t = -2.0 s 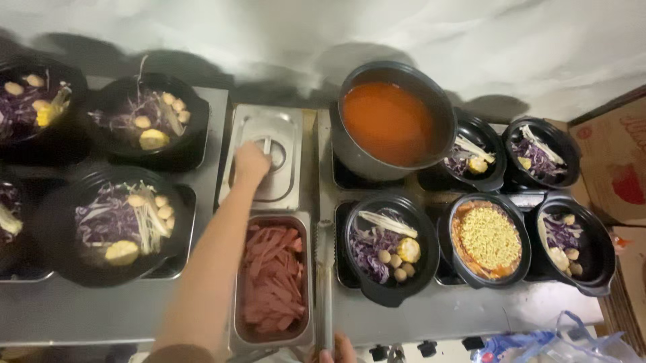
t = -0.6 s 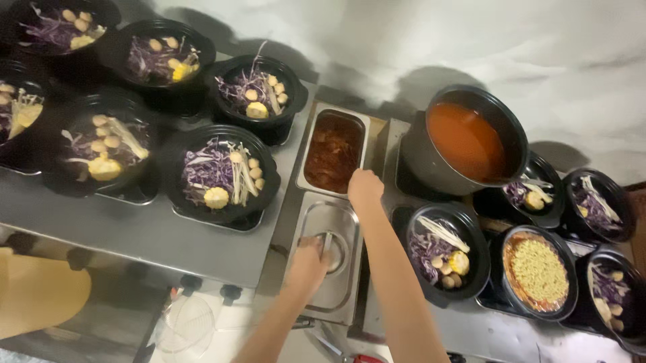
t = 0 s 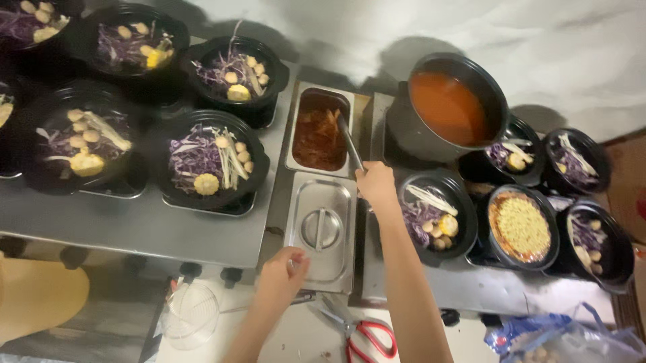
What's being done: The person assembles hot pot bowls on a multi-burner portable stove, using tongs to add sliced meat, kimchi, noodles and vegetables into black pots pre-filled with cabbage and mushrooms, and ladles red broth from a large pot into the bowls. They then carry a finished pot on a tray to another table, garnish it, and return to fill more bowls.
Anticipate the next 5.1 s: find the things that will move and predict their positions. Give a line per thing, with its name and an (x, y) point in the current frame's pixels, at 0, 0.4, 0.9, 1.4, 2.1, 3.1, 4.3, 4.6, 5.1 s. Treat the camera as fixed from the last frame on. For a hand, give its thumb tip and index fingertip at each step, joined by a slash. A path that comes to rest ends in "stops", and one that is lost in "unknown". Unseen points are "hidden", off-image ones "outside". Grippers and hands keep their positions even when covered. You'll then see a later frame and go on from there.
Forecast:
metal tongs: (349, 143) (340, 157) (334, 147) (325, 149) (414, 181) (553, 285) (482, 242) (354, 168) (330, 156)
portion of kimchi: hidden hidden hidden (313, 136) (379, 122) (520, 244) hidden hidden hidden
left hand: (306, 263)/(301, 254) (309, 274)/(302, 265) (304, 272)/(296, 264) (303, 268)/(296, 259) (355, 280)/(347, 266) (447, 334)/(437, 317) (394, 274)/(386, 262) (333, 266)/(328, 255) (306, 264)/(298, 255)
right hand: (358, 171)/(361, 167) (348, 180)/(351, 179) (347, 174)/(350, 169) (343, 167)/(345, 165) (431, 220)/(426, 205) (575, 328)/(574, 319) (503, 284)/(506, 267) (373, 189)/(375, 188) (346, 175)/(350, 170)

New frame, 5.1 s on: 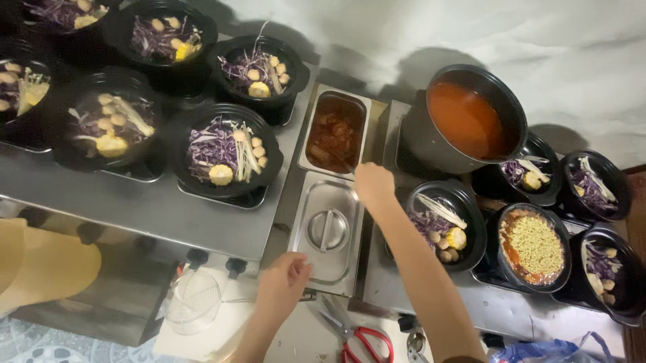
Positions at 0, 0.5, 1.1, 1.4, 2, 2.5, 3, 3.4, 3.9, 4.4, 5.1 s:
metal tongs: (343, 163) (345, 172) (360, 166) (331, 166) (362, 162) (564, 282) (565, 304) (586, 313) (568, 302) (576, 292) (574, 316)
portion of kimchi: hidden hidden hidden (315, 150) (337, 136) (530, 232) (524, 260) (529, 262) (529, 262) hidden hidden
left hand: (310, 269)/(303, 259) (315, 272)/(308, 264) (327, 281)/(321, 271) (324, 284)/(319, 275) (327, 286)/(322, 276) (385, 319)/(380, 306) (410, 339)/(403, 325) (428, 348)/(422, 333) (442, 352)/(434, 337) (441, 354)/(434, 339) outside/(422, 354)
right hand: (358, 183)/(363, 179) (360, 179)/(361, 177) (374, 185)/(379, 182) (349, 173)/(350, 170) (380, 182)/(382, 176) (606, 342)/(598, 329) (612, 339)/(603, 333) (638, 351)/(629, 348) (602, 339)/(598, 329) (594, 338)/(601, 329) (585, 335)/(575, 358)

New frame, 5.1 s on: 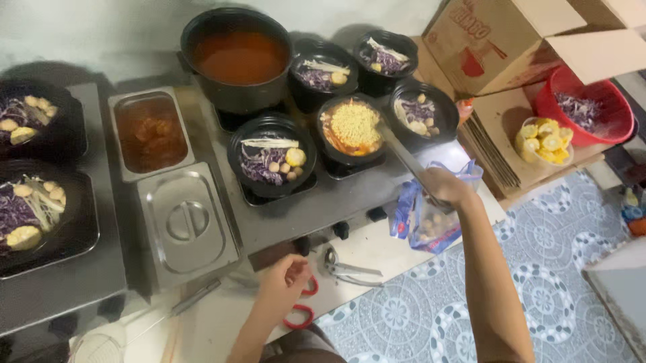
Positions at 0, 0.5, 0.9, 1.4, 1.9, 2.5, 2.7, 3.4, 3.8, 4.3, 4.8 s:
metal tongs: (407, 159) (398, 159) (399, 149) (380, 139) (369, 141) (383, 122) (385, 118) (381, 109) (383, 110) (395, 122) (382, 131)
round instant noodle block: (354, 124) (354, 124) (354, 124) (341, 119) (340, 120) (363, 100) (366, 96) (353, 96) (359, 99) (360, 111) (351, 118)
left hand: (309, 267)/(306, 258) (319, 281)/(313, 273) (359, 241)/(350, 236) (373, 228)/(362, 225) (371, 211)/(360, 208) (366, 208)/(357, 206) (366, 206)/(357, 205) (365, 208)/(356, 206) (363, 211)/(353, 209) (362, 215)/(352, 212) (361, 220)/(350, 217)
right hand: (417, 168)/(424, 187) (405, 154)/(410, 182) (411, 148)/(410, 167) (393, 140)/(396, 154) (381, 144)/(383, 157) (409, 135)/(414, 144) (410, 131)/(415, 131) (404, 123)/(413, 116) (408, 114)/(413, 109) (409, 122)/(412, 131) (391, 132)/(396, 144)

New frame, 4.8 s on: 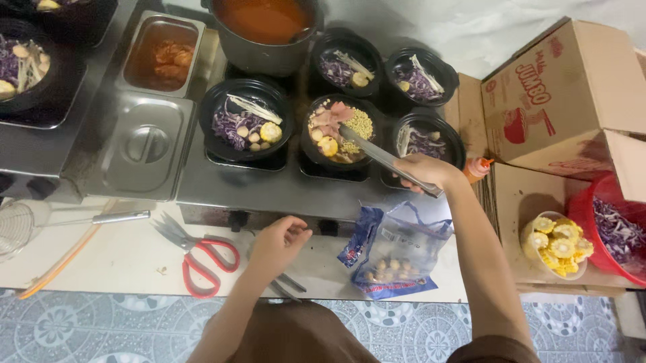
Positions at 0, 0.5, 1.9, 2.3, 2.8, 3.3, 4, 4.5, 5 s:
metal tongs: (386, 158) (417, 157) (386, 142) (366, 158) (359, 145) (389, 151) (378, 156) (357, 156) (369, 135)
round instant noodle block: (355, 130) (362, 138) (355, 147) stops
left hand: (310, 234)/(303, 226) (323, 237)/(318, 231) (323, 243)/(317, 236) (318, 241)/(312, 234) (317, 238)/(311, 233) (319, 241)/(314, 234) (322, 245)/(317, 239) (317, 246)/(313, 237) (317, 246)/(311, 239)
right hand: (394, 163)/(396, 178) (436, 163)/(444, 179) (403, 169)/(416, 165) (380, 183)/(393, 176) (377, 167)/(391, 163) (409, 176)/(424, 174) (397, 183)/(408, 178) (376, 176)/(385, 174) (392, 167)/(400, 162)

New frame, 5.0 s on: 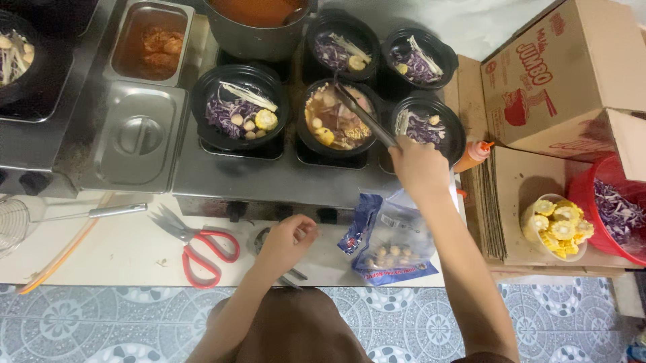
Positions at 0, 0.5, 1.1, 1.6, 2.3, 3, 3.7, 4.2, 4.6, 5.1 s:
metal tongs: (368, 119) (380, 148) (353, 139) (364, 134) (371, 139) (385, 149) (379, 111) (376, 122) stops
left hand: (317, 234)/(312, 227) (315, 233)/(310, 228) (230, 221)/(230, 204) (271, 220)/(276, 201) (305, 240)/(294, 204) (304, 244)/(294, 213) (307, 248)/(298, 218) (306, 246)/(296, 218) (309, 249)/(300, 221) (308, 254)/(301, 225)
right hand: (392, 151)/(401, 146) (402, 169)/(413, 157) (366, 159)/(377, 155) (385, 164)/(395, 158) (390, 167)/(399, 163) (409, 170)/(418, 169) (401, 133)/(414, 135) (399, 140)/(411, 140) (393, 147)/(406, 150) (398, 145)/(409, 148)

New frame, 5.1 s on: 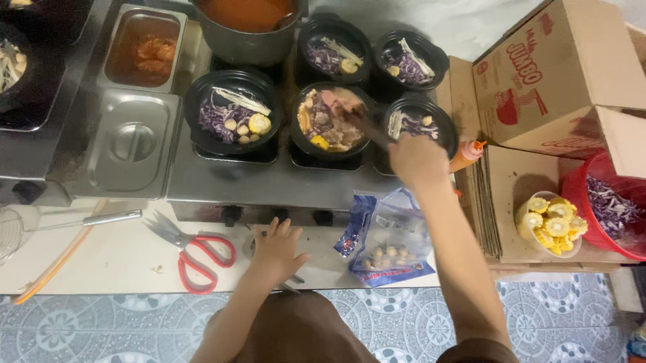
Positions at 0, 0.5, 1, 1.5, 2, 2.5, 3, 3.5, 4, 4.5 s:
metal tongs: (369, 128) (366, 134) (374, 143) (379, 142) (385, 145) (372, 140) (363, 145) (368, 125) (360, 116) (362, 111)
right hand: (392, 146)/(403, 149) (385, 147)/(396, 148) (394, 166)/(411, 162) (392, 159)/(406, 155) (408, 160)/(410, 168) (393, 164)/(405, 164) (387, 165)/(399, 166) (388, 145)/(399, 149) (374, 132)/(390, 132) (384, 121)/(396, 118)

